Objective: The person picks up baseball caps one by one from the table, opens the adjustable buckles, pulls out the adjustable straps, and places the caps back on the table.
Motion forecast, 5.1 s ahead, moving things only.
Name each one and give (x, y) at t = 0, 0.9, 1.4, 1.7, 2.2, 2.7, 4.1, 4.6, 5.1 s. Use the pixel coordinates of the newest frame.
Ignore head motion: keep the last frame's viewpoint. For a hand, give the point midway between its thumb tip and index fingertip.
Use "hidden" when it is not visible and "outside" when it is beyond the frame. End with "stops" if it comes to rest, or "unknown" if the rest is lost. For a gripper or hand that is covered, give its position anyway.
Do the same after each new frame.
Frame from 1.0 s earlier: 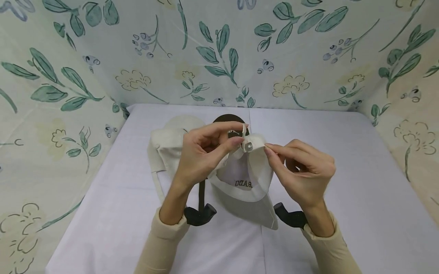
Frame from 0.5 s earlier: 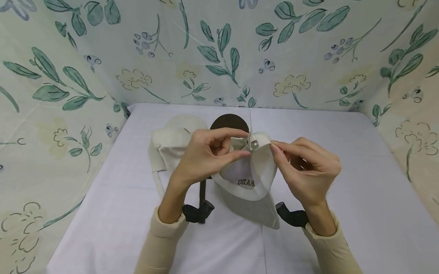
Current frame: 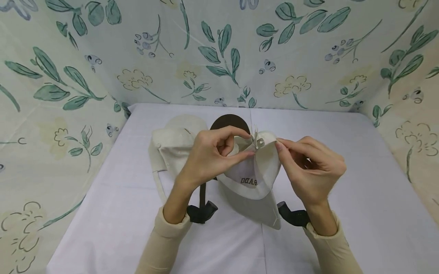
left hand: (254, 148) (253, 151) (254, 159) (251, 159) (247, 155) (249, 155) (261, 144) (263, 150) (260, 153)
right hand: (286, 142) (288, 141) (286, 143) (283, 146) (280, 150) (280, 151) (283, 145) (284, 145) (289, 142)

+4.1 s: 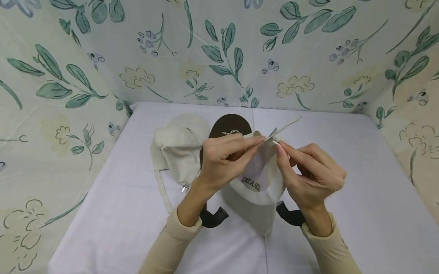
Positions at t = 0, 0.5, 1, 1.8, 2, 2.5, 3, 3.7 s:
white baseball cap with COLORADO lettering: (255, 183) (257, 181) (259, 180) (257, 177) (251, 175) (259, 169) (300, 77) (281, 153)
left hand: (266, 145) (268, 151) (264, 154) (237, 148) (228, 138) (242, 110) (283, 99) (272, 196)
right hand: (288, 146) (289, 146) (295, 144) (302, 135) (296, 133) (306, 125) unknown

